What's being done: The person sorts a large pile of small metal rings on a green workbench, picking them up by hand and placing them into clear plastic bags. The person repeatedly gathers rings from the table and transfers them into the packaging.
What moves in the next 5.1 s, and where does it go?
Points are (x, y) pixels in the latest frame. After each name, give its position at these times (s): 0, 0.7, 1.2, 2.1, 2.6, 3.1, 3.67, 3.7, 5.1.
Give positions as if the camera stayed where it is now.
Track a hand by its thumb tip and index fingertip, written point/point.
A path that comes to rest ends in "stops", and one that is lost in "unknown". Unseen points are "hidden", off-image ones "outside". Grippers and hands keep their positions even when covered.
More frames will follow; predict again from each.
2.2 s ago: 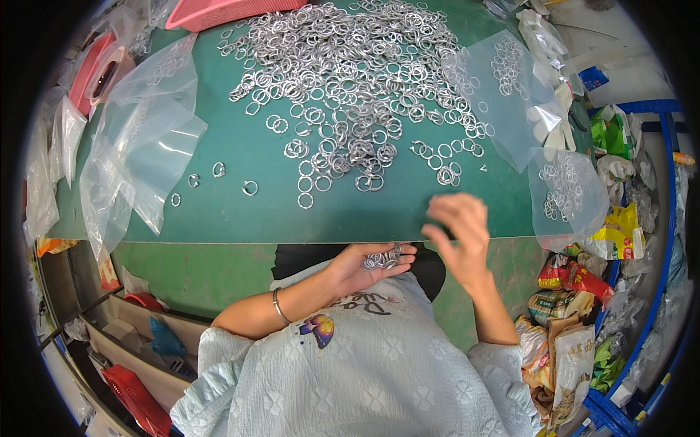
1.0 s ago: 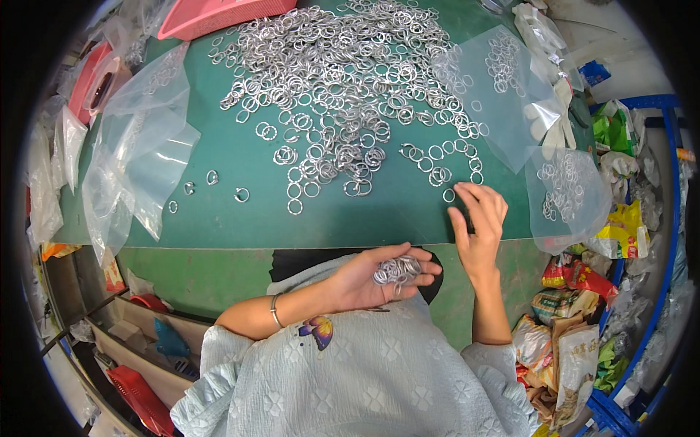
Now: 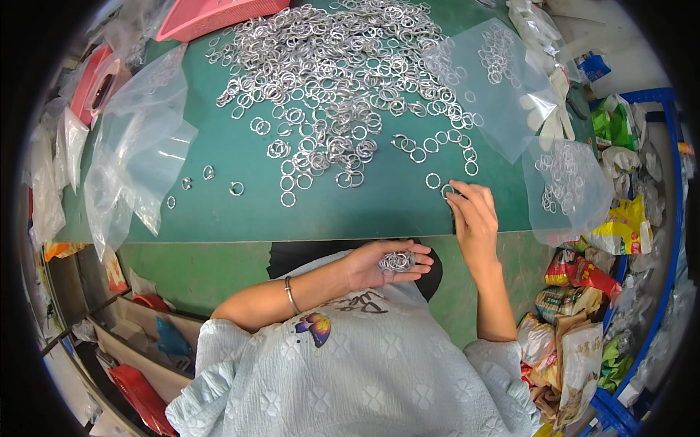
handful of metal rings: (397, 261) (399, 257) (396, 256) (381, 254) stops
plain metal ring: (448, 191) (421, 234) hidden hidden hidden hidden hidden hidden hidden
small cluster of metal rings: (405, 143) (405, 143) (405, 143) (405, 143) (405, 143) (405, 143) (405, 143) (405, 143) (403, 170)
left hand: (409, 241)/(426, 251) (409, 233)/(426, 240) (404, 233)/(419, 245) (387, 224)/(413, 236) (392, 229)/(416, 238) (394, 232)/(414, 243) (389, 233)/(411, 241) (390, 233)/(412, 241) (394, 235)/(412, 242)
right hand: (449, 204)/(450, 197) (429, 216)/(430, 198) (414, 217)/(420, 195) (392, 289)/(389, 254) (405, 257)/(410, 215) (425, 181)/(447, 147) (420, 226)/(417, 196) (420, 211)/(420, 183) (417, 173)/(416, 166)

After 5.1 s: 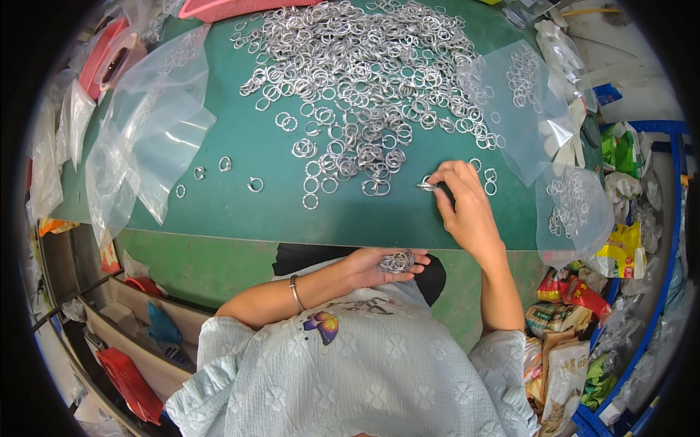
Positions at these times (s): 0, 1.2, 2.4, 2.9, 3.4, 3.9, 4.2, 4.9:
handful of metal rings: (397, 262) (397, 262) (384, 271) (381, 293) (482, 245) hidden hidden hidden
clear plastic bag with rings: (572, 213) (572, 213) (572, 213) (572, 213) (572, 213) (583, 214) (590, 209) (599, 222)
left hand: (408, 244)/(423, 252) (406, 246)/(423, 253) (399, 249)/(408, 269) (403, 287)/(403, 303) (501, 231)/(504, 240) (562, 202)/(560, 196) (554, 201)/(562, 188) (583, 198)/(585, 196)
right hand: (439, 188)/(440, 180) (475, 174)/(474, 169) (426, 257)/(420, 247) (464, 234)/(461, 225) (541, 266)/(564, 269) (556, 249)/(572, 247) (611, 237)/(607, 237) (618, 253)/(616, 249)

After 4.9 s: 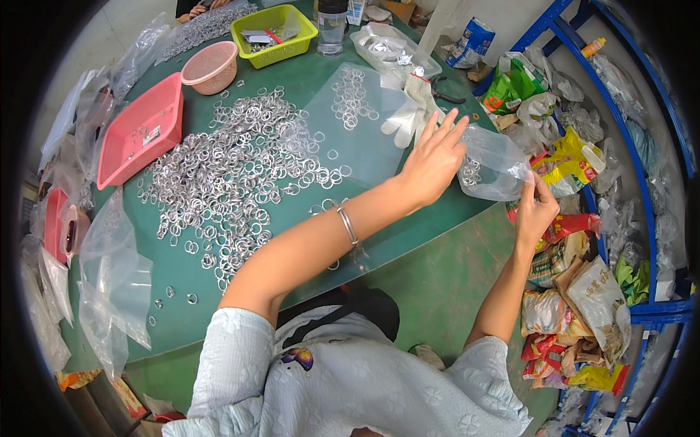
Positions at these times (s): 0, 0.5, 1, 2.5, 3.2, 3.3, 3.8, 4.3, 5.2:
clear plastic bag with rings: (490, 165) (507, 150) (541, 129) (485, 149) (466, 163) (458, 176) (462, 180) (464, 160) (448, 160)
left hand: (450, 160)/(451, 157) (478, 111)/(481, 114) (497, 83)/(506, 80) (449, 142)/(441, 146) (425, 137)/(431, 139) (421, 145)/(423, 153) (432, 183)/(445, 148) (439, 135)/(447, 123) (245, 303)/(241, 283)
right hand: (528, 176)/(527, 174) (564, 141)/(555, 143) (595, 96)/(586, 97) (482, 151)/(484, 149) (502, 177)/(496, 180) (492, 181)/(485, 189) (447, 208)/(483, 192) (478, 170)/(479, 165) (280, 282)/(260, 254)

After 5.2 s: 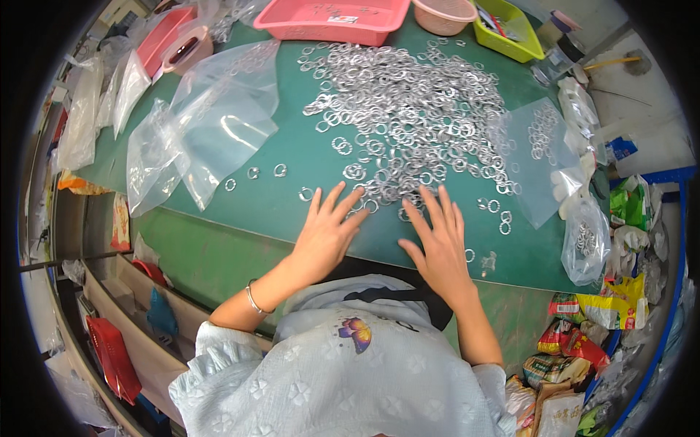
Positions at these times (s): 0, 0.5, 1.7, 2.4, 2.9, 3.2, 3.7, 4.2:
thin metal ring: hidden hidden (382, 250) (341, 274) (342, 257) (343, 253) (327, 244) (302, 215)
left hand: (355, 233)/(368, 213) (342, 215)/(354, 194) (361, 263)/(376, 292) (354, 246)/(369, 266) (354, 234)/(378, 238) (354, 231)/(375, 233) (336, 224)/(355, 222) (307, 206)/(325, 191)
right hand: (410, 238)/(416, 202) (450, 187)/(460, 168) (386, 276)/(381, 254) (409, 195)/(406, 172) (433, 191)/(433, 176) (388, 177)/(398, 144) (430, 212)/(428, 197) (404, 180)/(402, 155)

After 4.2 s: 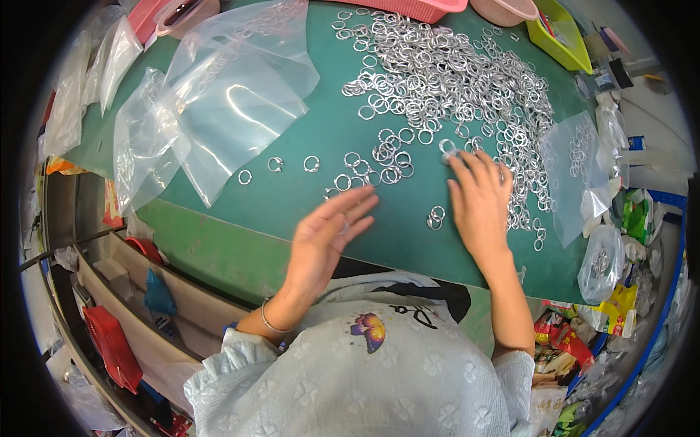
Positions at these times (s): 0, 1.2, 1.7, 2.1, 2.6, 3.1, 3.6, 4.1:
thin metal ring: (340, 224) (368, 262) (386, 262) (336, 224) (375, 246) (368, 251) (375, 250) (375, 252)
left hand: (348, 216)/(366, 194) (380, 249)/(396, 231) (395, 252)/(409, 231) (347, 217)/(350, 183) (387, 235)/(401, 215) (368, 226)/(394, 219) (381, 231)/(401, 222) (381, 235)/(400, 224)
right hand: (451, 185)/(453, 158) (389, 216)/(393, 176) (405, 210)/(425, 167) (443, 205)/(446, 179) (460, 224)/(466, 197) (452, 204)/(456, 174) (485, 200)/(489, 189) (469, 196)/(472, 180)

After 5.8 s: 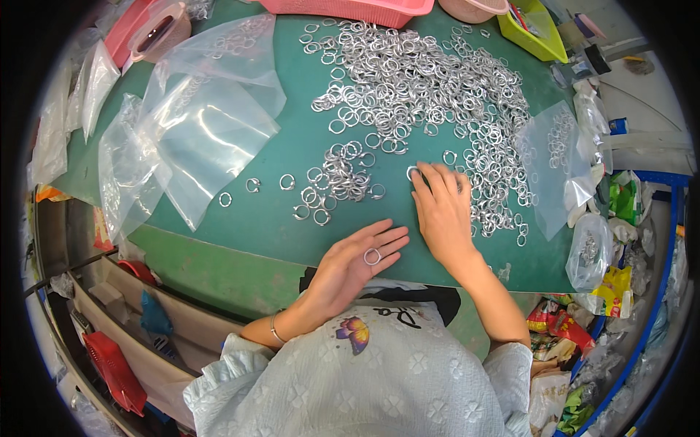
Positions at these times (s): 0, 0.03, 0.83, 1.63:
thin metal ring: (372, 257) (371, 257) (361, 289) (382, 297)
left hand: (369, 235)/(391, 223) (368, 234)/(390, 224) (381, 261)/(395, 275) (388, 289)/(405, 286)
right hand: (420, 194)/(418, 176) (419, 200)/(417, 183) (383, 152)/(387, 114) (381, 248)/(374, 203)

